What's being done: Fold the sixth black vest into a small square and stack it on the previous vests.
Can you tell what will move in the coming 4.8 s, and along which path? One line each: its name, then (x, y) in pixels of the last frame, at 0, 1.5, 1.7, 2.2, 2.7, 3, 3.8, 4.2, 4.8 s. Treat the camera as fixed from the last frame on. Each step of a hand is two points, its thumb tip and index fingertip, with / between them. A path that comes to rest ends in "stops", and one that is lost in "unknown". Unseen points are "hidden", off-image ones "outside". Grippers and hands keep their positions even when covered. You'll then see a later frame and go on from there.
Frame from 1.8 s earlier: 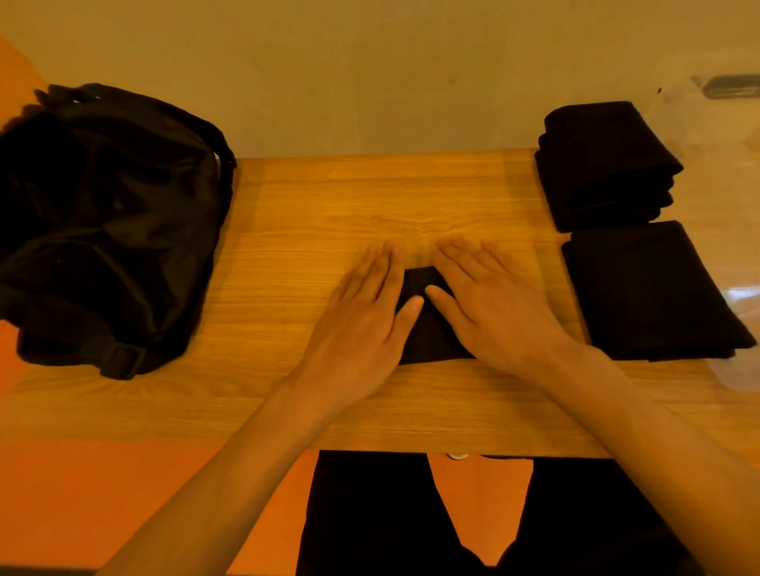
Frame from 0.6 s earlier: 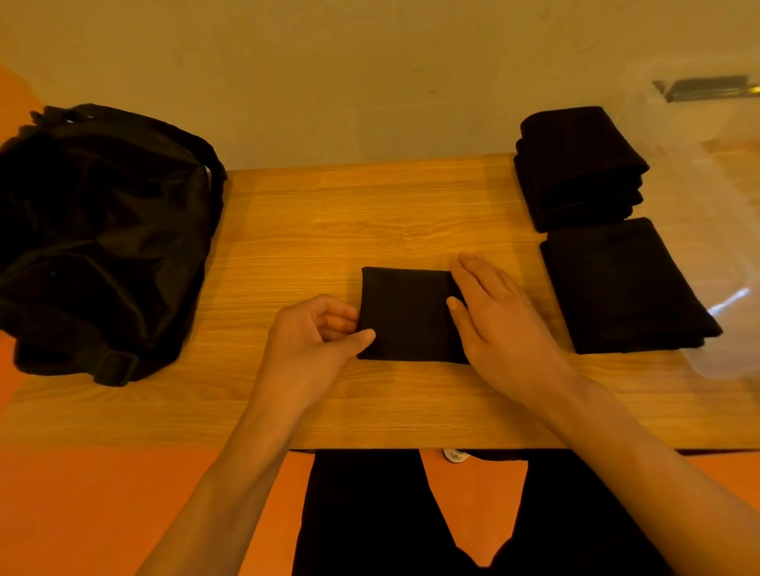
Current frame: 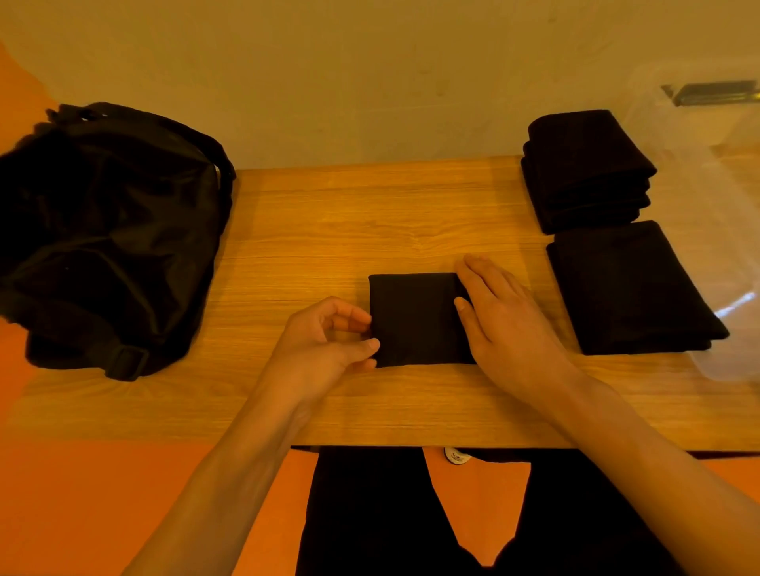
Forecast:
black vest: (427, 318) (433, 332) (440, 326) (560, 275) (665, 249) (697, 243) (693, 257) stops
left hand: (378, 346)/(373, 318) (410, 301)/(402, 294) (415, 288)/(410, 284) (527, 217)/(528, 200) (629, 203)/(623, 181) (665, 205)/(657, 175) (624, 230)/(627, 195) (624, 265)/(626, 212) (624, 265)/(633, 209)
right hand: (458, 299)/(458, 257) (457, 311)/(469, 293) (468, 306)/(476, 297) (617, 258)/(636, 247) (652, 300)/(746, 269) (677, 301)/outside (640, 281)/(671, 240) (617, 267)/(655, 233) (630, 266)/(662, 231)

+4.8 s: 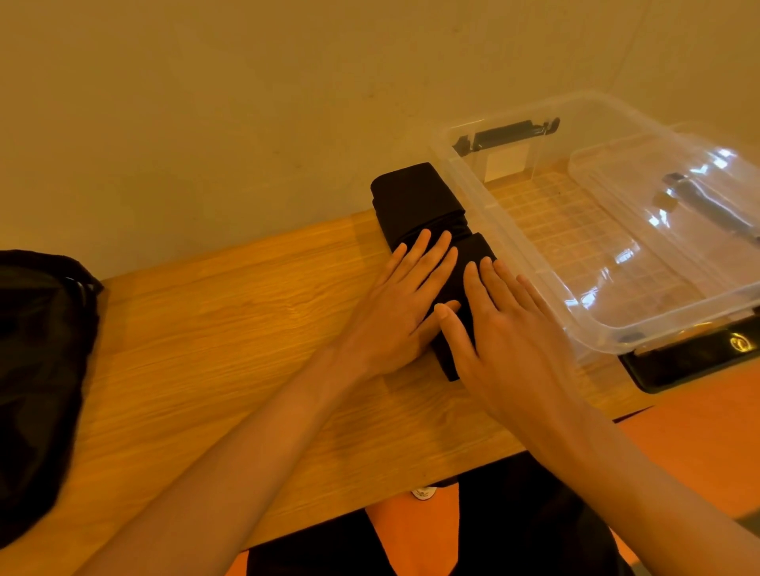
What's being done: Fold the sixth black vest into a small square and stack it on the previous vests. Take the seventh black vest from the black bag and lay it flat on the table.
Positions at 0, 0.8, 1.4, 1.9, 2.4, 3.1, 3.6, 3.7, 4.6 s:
left hand: (455, 297)/(454, 246) (448, 291)/(445, 242) (222, 339)/(219, 279) outside outside outside outside outside unknown
right hand: (443, 305)/(474, 262) (456, 321)/(482, 283) (303, 300)/(340, 252) outside outside outside outside unknown

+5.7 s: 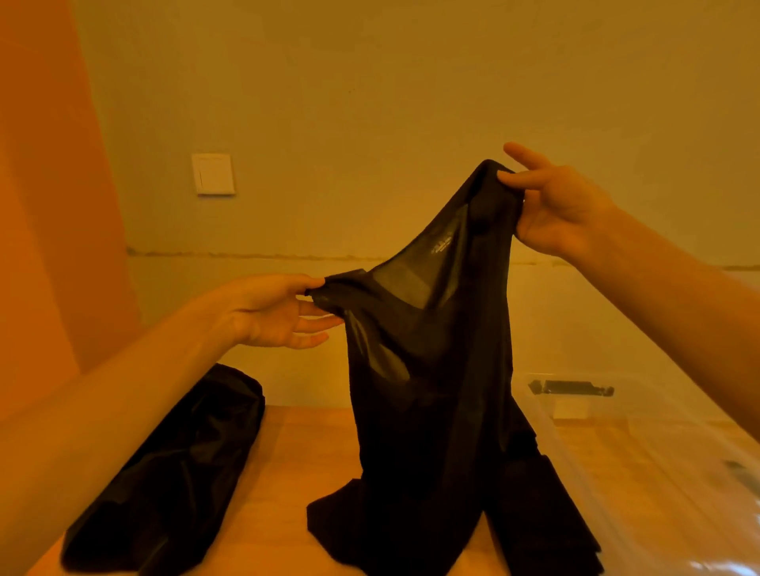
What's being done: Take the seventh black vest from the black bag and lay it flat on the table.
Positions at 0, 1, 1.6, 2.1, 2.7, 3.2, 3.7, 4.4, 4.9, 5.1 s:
black vest: (430, 398) (374, 354) (377, 271) (404, 209) (383, 238) (372, 256) (357, 230) (341, 242) (356, 244) (370, 242)
left hand: (329, 290)/(331, 294) (265, 171)/(267, 159) (251, 39)/(243, 21) outside outside/(257, 7) (273, 53)/(258, 61) outside outside outside outside
right hand: (496, 178)/(499, 147) (482, 141)/(489, 136) (522, 2)/outside outside outside outside/(497, 11) outside outside outside outside

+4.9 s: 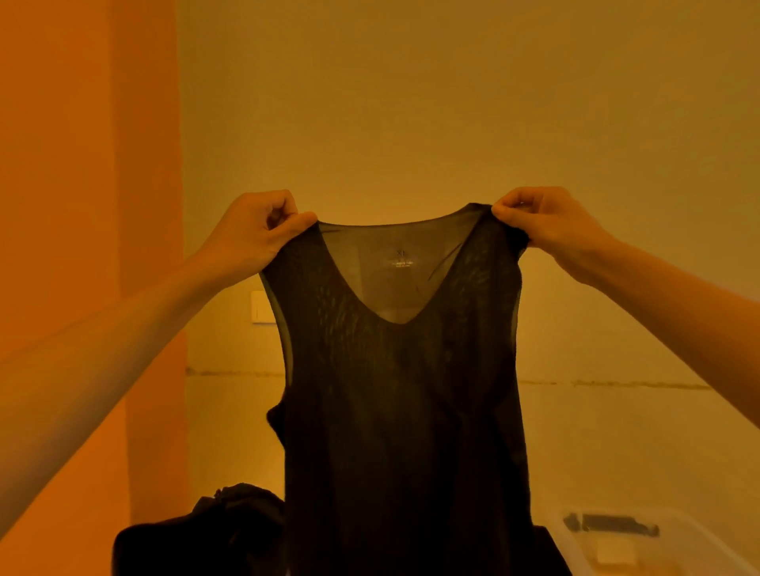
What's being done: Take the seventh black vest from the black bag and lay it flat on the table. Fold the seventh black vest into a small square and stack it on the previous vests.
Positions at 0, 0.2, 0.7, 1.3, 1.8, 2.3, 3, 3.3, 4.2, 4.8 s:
black vest: (401, 433) (413, 440) (379, 479) outside outside outside outside outside outside outside
left hand: (314, 213)/(296, 234) (314, 217)/(297, 238) (308, 221)/(285, 246) (354, 430)/(334, 438) (357, 467)/(338, 472) outside/(350, 549) outside outside outside outside
right hand: (492, 207)/(488, 218) (497, 198)/(492, 208) (491, 221)/(487, 232) (444, 426)/(446, 429) (438, 469)/(443, 472) (410, 571)/(425, 551) outside outside outside outside

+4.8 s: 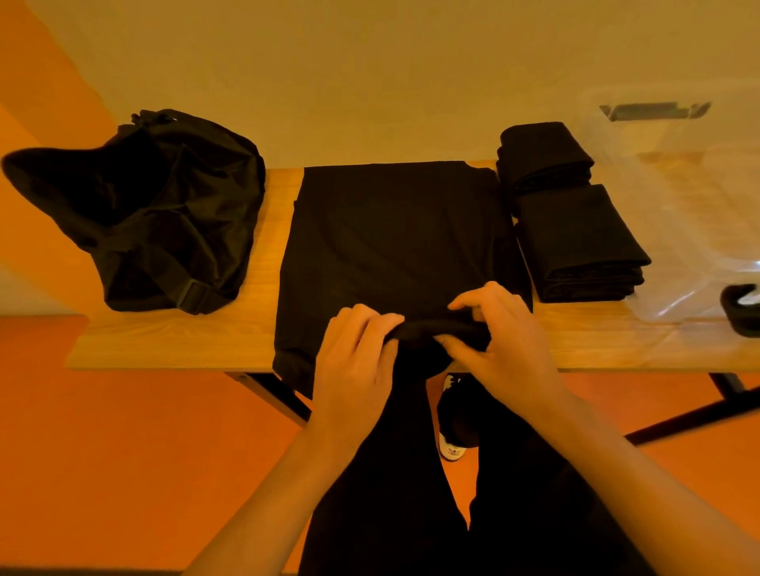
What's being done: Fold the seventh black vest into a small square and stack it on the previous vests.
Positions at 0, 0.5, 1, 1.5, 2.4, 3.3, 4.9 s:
black vest: (398, 255) (401, 262) (408, 262) (412, 267) (400, 288) (399, 314) (384, 338)
left hand: (392, 328)/(395, 315) (367, 362)/(374, 350) (371, 359)/(375, 349) (371, 384)/(332, 345) (264, 452)/(260, 436) (217, 477)/(218, 480) (160, 563)/(179, 496)
right hand: (435, 342)/(446, 305) (519, 341)/(507, 311) (549, 357)/(546, 317) (577, 361)/(557, 328) (569, 398)/(569, 330) (595, 484)/(558, 427) (616, 537)/(607, 506)

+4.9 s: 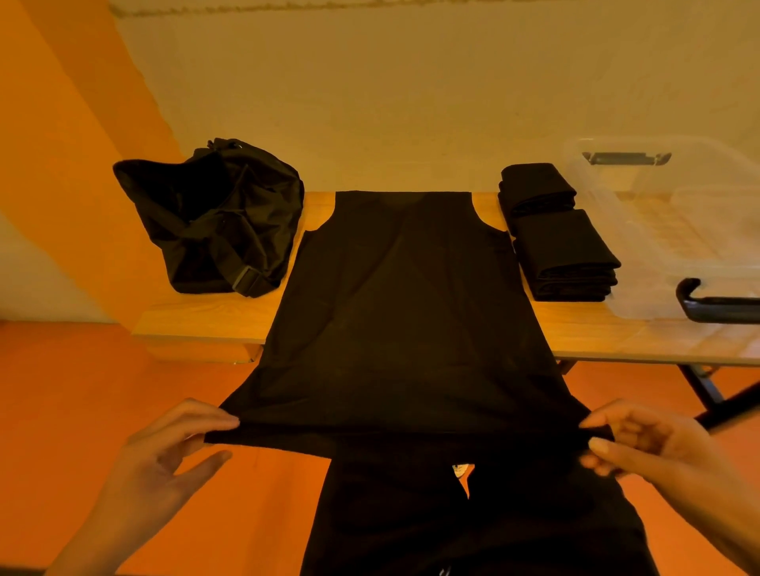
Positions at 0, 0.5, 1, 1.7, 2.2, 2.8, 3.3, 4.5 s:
black vest: (407, 311) (406, 324) (404, 339) (405, 273) (406, 268) (404, 253) (407, 274) (411, 297)

